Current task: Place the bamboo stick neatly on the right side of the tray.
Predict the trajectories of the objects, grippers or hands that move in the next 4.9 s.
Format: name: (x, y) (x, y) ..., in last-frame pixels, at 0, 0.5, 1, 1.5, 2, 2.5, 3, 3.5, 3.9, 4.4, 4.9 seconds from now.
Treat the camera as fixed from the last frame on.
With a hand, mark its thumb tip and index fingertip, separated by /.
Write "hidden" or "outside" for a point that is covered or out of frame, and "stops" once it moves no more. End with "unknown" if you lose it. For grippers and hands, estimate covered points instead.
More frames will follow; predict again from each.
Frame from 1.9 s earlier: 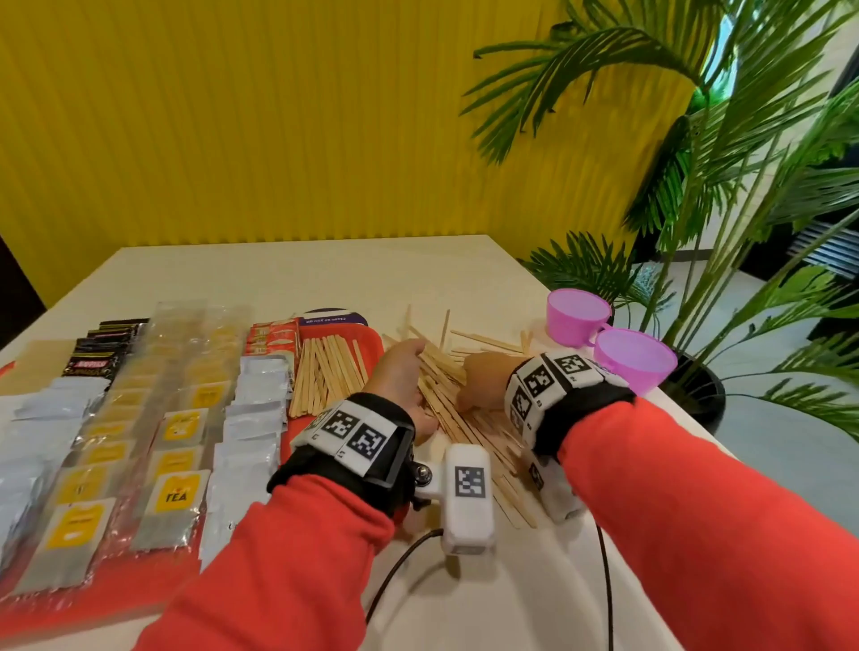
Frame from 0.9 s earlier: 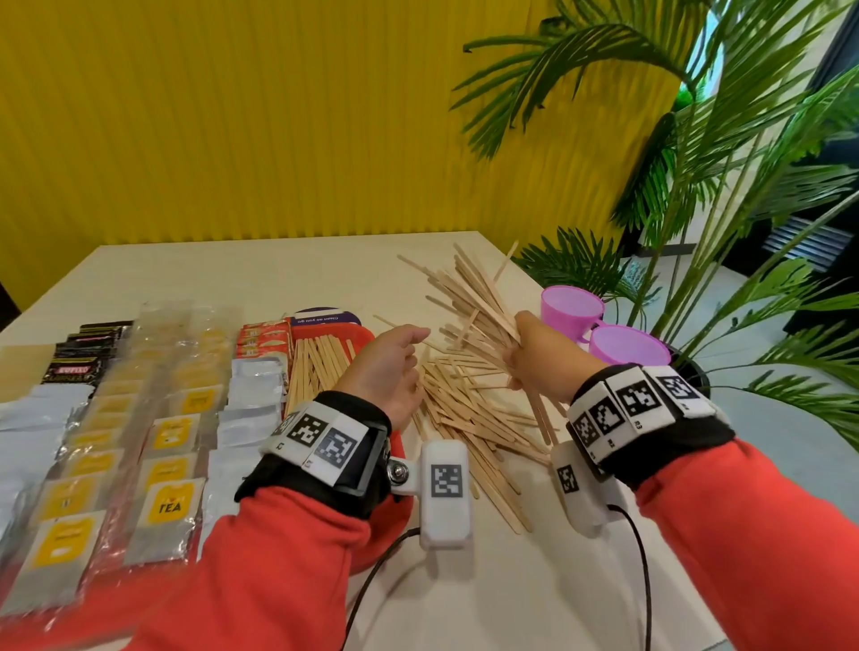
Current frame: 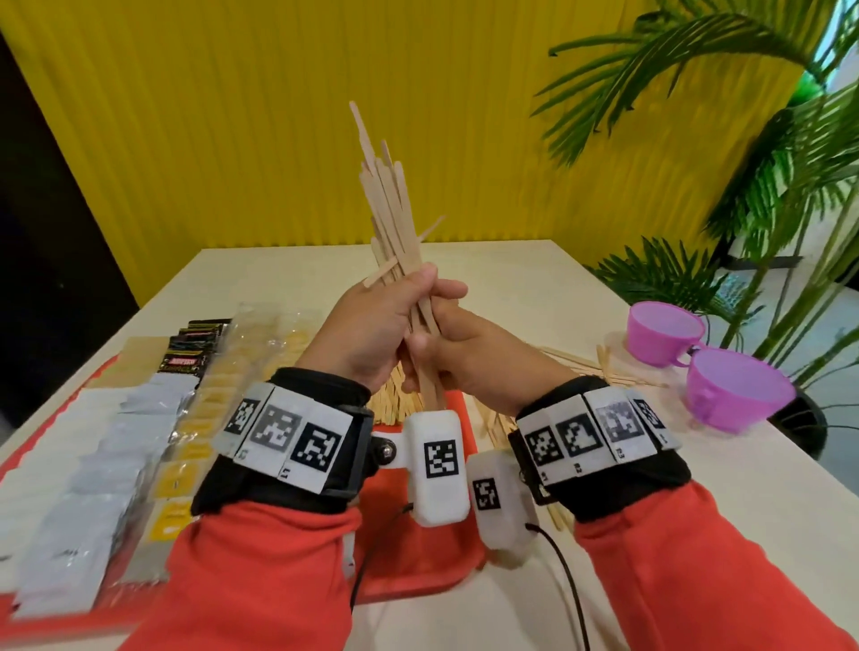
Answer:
bundle of bamboo sticks: (407, 266) (408, 268) (449, 298) (408, 282) (406, 288) (370, 277) (353, 281) (366, 290) (342, 281) (385, 301) (426, 337)
single bamboo stick: (404, 251) (413, 263) (462, 280) (508, 269) (424, 255) hidden hidden hidden hidden hidden hidden
single bamboo stick: hidden (442, 532) (442, 532) (442, 532) (442, 532) (442, 532) (439, 524) (439, 519) (422, 387) (420, 399) hidden
left hand: (431, 266)/(465, 295) (432, 279)/(436, 314) (473, 322)/(460, 348) (441, 296)/(426, 323) (436, 284)/(430, 325) (400, 256)/(402, 312) (382, 261)/(384, 303) (396, 273)/(393, 318) (369, 263)/(371, 307) (416, 286)/(414, 330) (461, 375)/(448, 387)
right hand: (403, 336)/(384, 319) (441, 304)/(424, 319) (486, 247)/(484, 261) (524, 235)/(517, 253) (452, 313)/(451, 326) (421, 464)/(452, 472) (439, 482)/(456, 483) (440, 473)/(456, 481) (448, 386)/(449, 395) (422, 233)/(413, 271) (376, 268)/(392, 279)

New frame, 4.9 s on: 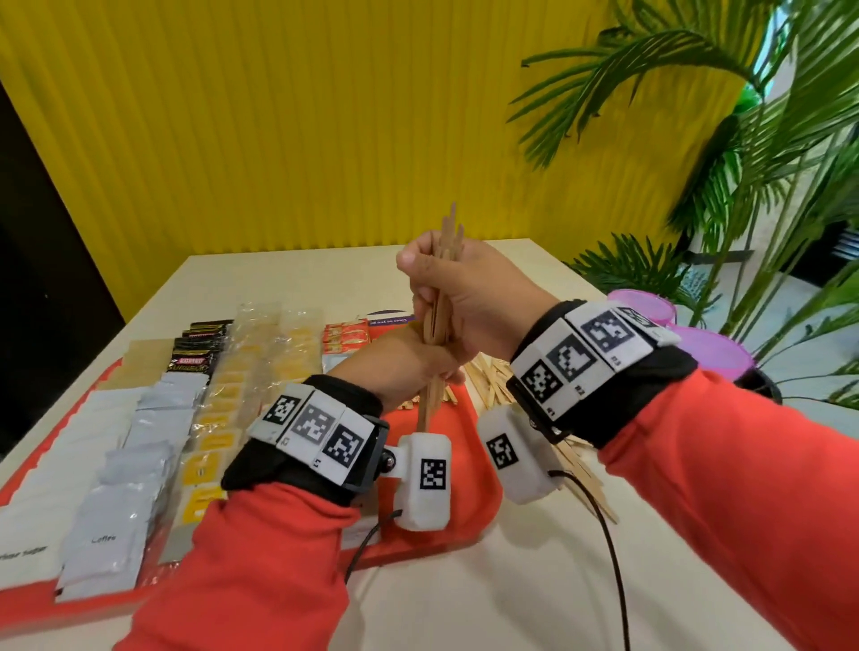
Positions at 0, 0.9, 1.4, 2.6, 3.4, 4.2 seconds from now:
bundle of bamboo sticks: (439, 319) (440, 377) (440, 404) (424, 348) (430, 394) (414, 399)
left hand: (468, 354)/(459, 364) (477, 393)/(471, 377) (469, 390)/(476, 383) (443, 368)/(454, 361) (439, 418)/(460, 418) (433, 410)/(446, 406)
right hand: (393, 258)/(410, 267) (406, 298)/(400, 296) (405, 343)/(425, 342) (451, 383)/(436, 361) (414, 392)/(428, 381) (416, 400)/(423, 375)

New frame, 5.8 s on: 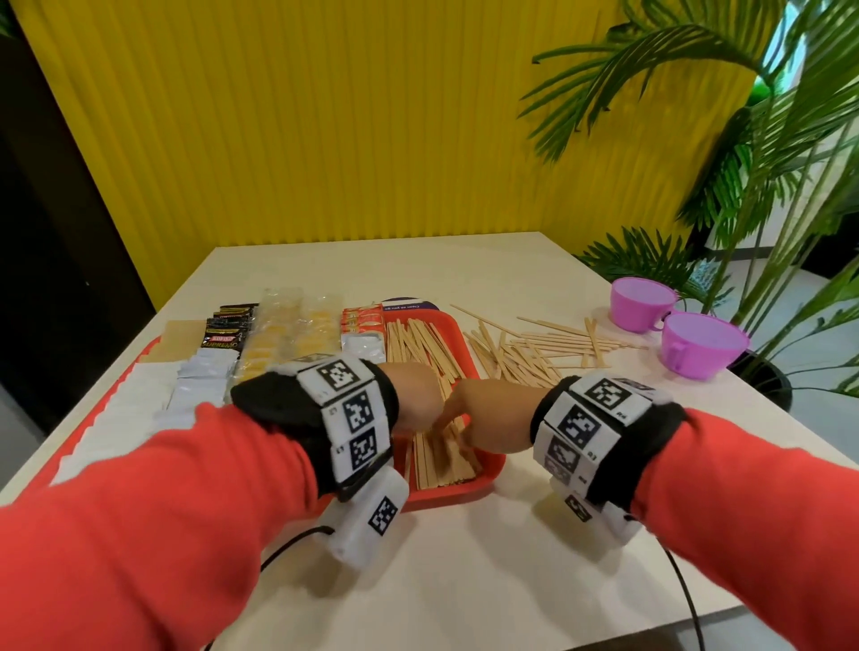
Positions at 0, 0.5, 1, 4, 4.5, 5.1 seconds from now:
bundle of bamboo sticks: hidden hidden hidden (530, 361) (554, 340) (571, 281)
right hand: (466, 429)/(427, 423) (474, 419)/(449, 423) (475, 421)/(468, 431) (537, 375)/(545, 368) (546, 347)/(551, 359) (563, 273)/(550, 261)

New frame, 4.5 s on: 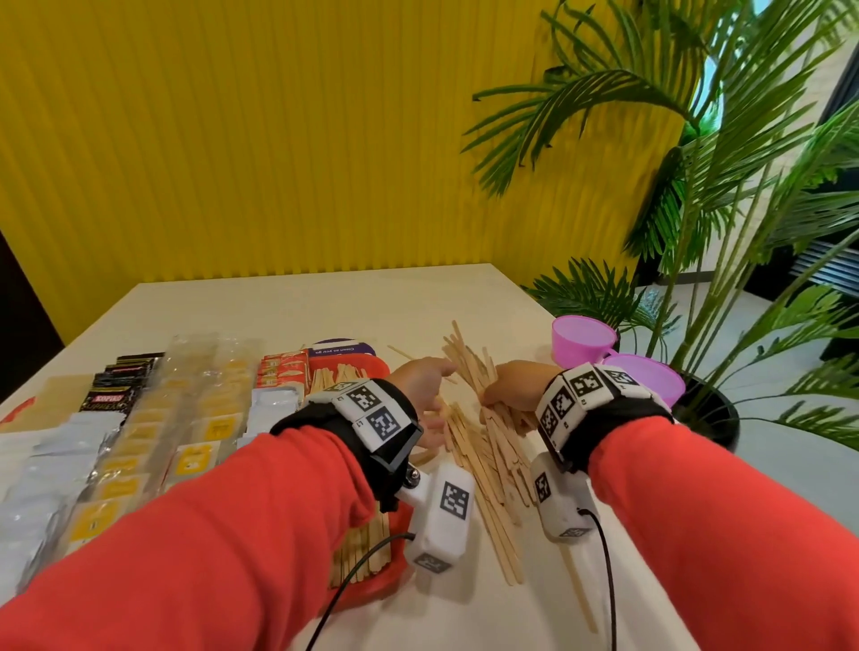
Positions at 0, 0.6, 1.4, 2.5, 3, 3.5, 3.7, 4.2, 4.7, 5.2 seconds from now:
bundle of bamboo sticks: (487, 389) (498, 328) (427, 323) (436, 408) (435, 430) (440, 441) (439, 450) (445, 416) (392, 330) (351, 358)
left hand: (455, 371)/(440, 392) (485, 322)/(485, 327) (442, 266)/(460, 300) (426, 237)/(452, 348) (467, 301)/(472, 348) (457, 333)/(481, 343) (466, 344)/(484, 348) (438, 326)/(441, 308) (409, 405)/(397, 402) (371, 383)/(376, 390)
right hand: (478, 398)/(485, 410) (489, 321)/(476, 307) (399, 316)/(382, 317) (393, 424)/(409, 436) (386, 437)/(395, 439) (402, 450)/(436, 437) (403, 463)/(431, 444) (406, 381)/(412, 405) (352, 290)/(361, 318) (338, 350)/(339, 361)

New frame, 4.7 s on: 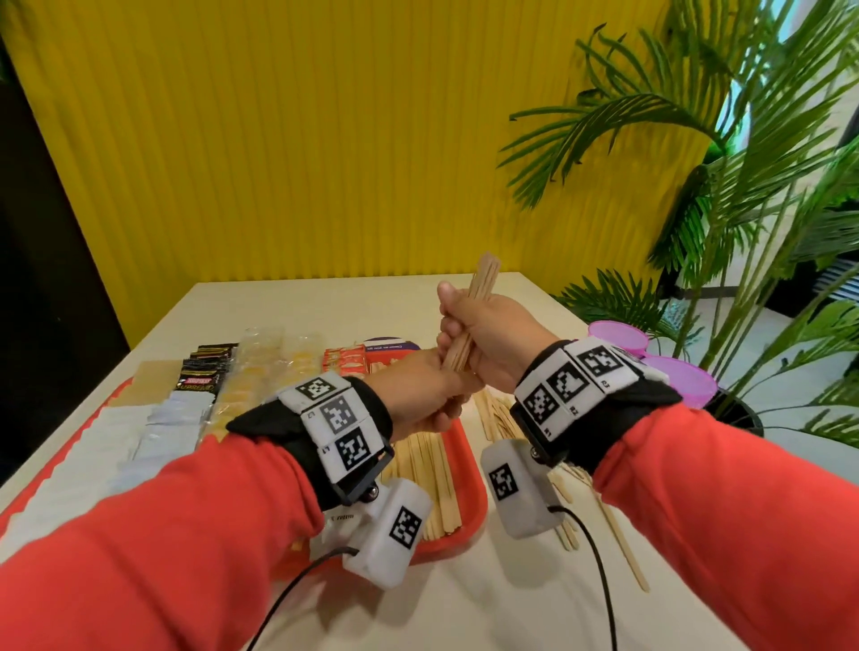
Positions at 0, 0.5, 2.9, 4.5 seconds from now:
bundle of bamboo sticks: (468, 322) (419, 348) (411, 398) (392, 377)
left hand: (479, 388)/(472, 385) (440, 370)/(444, 377) unknown
right hand: (435, 287)/(445, 311) (407, 342)/(409, 351) (425, 381)/(409, 382) (396, 419)/(390, 406)

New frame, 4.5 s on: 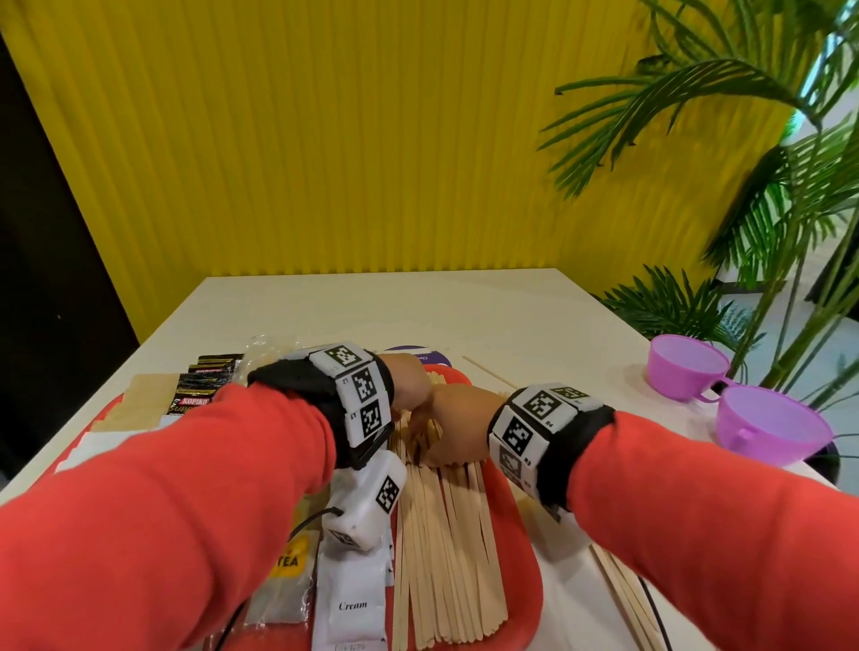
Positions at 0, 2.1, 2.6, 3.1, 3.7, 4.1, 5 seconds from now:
bundle of bamboo sticks: (419, 409) (467, 437) stops
small bundle of bamboo sticks: (624, 591) (624, 591) (622, 538) (619, 493) (644, 461) (552, 421) (599, 452)
single bamboo stick: hidden hidden hidden hidden (668, 613) outside (675, 581)
right hand: (423, 456)/(415, 437) (652, 482)/(679, 515) unknown

